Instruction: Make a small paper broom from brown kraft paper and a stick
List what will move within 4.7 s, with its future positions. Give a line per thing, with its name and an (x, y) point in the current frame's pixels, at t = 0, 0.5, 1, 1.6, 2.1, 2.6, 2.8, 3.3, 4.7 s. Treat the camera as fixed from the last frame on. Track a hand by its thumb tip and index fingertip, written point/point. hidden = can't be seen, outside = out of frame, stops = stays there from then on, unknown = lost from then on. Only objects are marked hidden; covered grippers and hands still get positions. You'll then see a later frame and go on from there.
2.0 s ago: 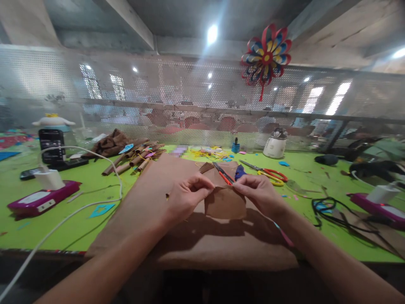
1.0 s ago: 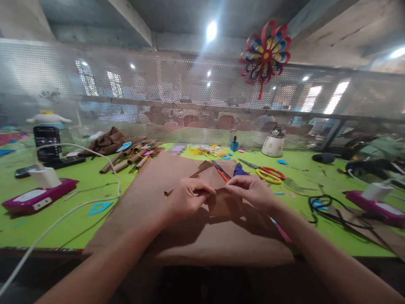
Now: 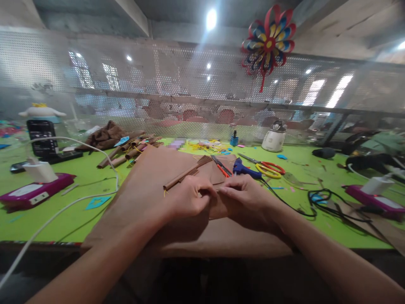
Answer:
small folded brown kraft paper piece: (219, 205) (221, 208) (223, 211) (225, 212) (227, 215) (227, 215) (224, 216) (223, 213) (222, 212)
left hand: (207, 198)/(219, 201) (214, 189)/(217, 196) (220, 196)/(215, 208) (221, 196)/(210, 210) (222, 199)/(211, 211) (221, 199)/(211, 210) (221, 201)/(211, 211) (219, 199)/(207, 211) (223, 199)/(209, 211)

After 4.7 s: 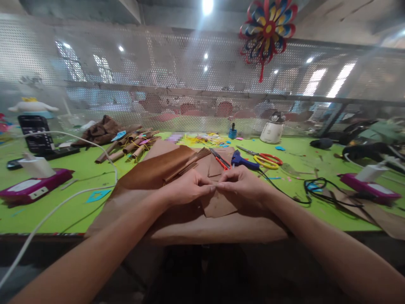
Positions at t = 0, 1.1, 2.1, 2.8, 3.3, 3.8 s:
small folded brown kraft paper piece: (219, 202) (217, 195) (214, 197) (213, 193) (218, 185) (213, 188)
left hand: (220, 189)/(206, 201) (212, 185)/(202, 194) (216, 183)/(205, 190) (210, 181)/(201, 189) (208, 180)/(208, 181) unknown
right hand: (218, 188)/(222, 192) (221, 177)/(223, 179) (217, 181)/(223, 186) (220, 176)/(223, 182) (232, 162)/(226, 165) (222, 182)/(220, 187)

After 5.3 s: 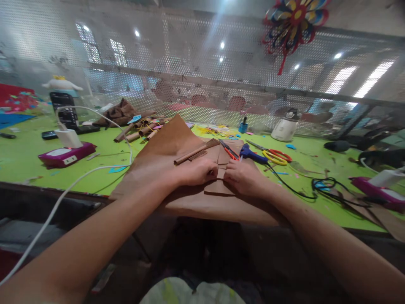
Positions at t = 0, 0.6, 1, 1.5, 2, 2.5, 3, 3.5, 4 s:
small folded brown kraft paper piece: (218, 185) (220, 187) (219, 179) (214, 183) (217, 180) (217, 183) (214, 177) (219, 176) (217, 180)
left hand: (214, 177)/(213, 180) (213, 180)/(210, 182) (214, 176)/(208, 181) (222, 170)/(208, 180) (221, 169)/(215, 178) (214, 175)/(207, 178) (207, 171)/(205, 173) (219, 179)/(223, 180) (217, 177)/(215, 180)
right hand: (226, 179)/(227, 183) (230, 183)/(231, 184) (230, 184)/(230, 184) (230, 180)/(229, 183) (223, 171)/(229, 180) (227, 174)/(236, 184) (233, 166)/(223, 165) (229, 177)/(226, 177) (221, 178)/(221, 181)

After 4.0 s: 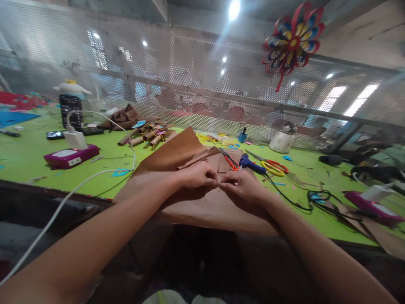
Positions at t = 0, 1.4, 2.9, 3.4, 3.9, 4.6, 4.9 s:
small folded brown kraft paper piece: (218, 187) (219, 191) (219, 161) (224, 166) (219, 179) (220, 181) (223, 184)
left hand: (218, 185)/(216, 187) (209, 182)/(207, 188) (218, 170)/(222, 172) (218, 169)/(221, 171) unknown
right hand: (222, 186)/(222, 189) (231, 191)/(231, 194) (218, 162)/(217, 166) (223, 164)/(225, 172) (222, 173)/(221, 176) (226, 176)/(228, 180) (228, 178)/(230, 182)

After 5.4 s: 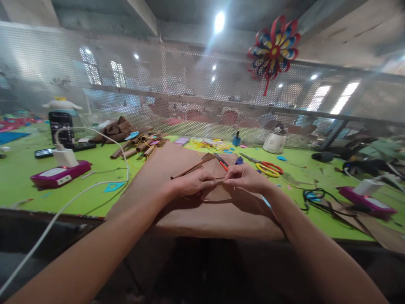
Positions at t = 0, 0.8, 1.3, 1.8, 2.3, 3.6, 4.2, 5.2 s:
small folded brown kraft paper piece: (217, 191) (219, 188) (220, 187) (223, 184) (222, 186) (214, 196) (216, 193) (213, 182)
left hand: (221, 183)/(213, 193) (220, 182)/(209, 194) (215, 183)/(209, 190) (216, 180)/(210, 185) (217, 176)/(220, 181) (211, 190)/(211, 195) (206, 190)/(204, 195) (207, 174)/(205, 180)
right hand: (225, 182)/(228, 185) (222, 182)/(226, 187) (226, 179)/(231, 183) (233, 170)/(228, 168) (225, 180)/(224, 183) (223, 191)/(223, 198) (227, 196)/(228, 199) (222, 186)/(221, 188)

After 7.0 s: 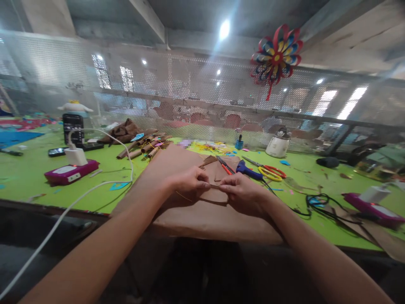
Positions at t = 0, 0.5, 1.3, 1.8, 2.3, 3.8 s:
left hand: (210, 188)/(204, 191) (204, 188)/(204, 190) (216, 189)/(213, 194) (215, 198)/(213, 200) (216, 197)/(213, 200) (208, 197)/(206, 200)
right hand: (220, 190)/(226, 197) (228, 187)/(225, 190) (220, 196)/(219, 201) (218, 197)/(217, 200) (222, 197)/(213, 201) (232, 201)/(233, 204)

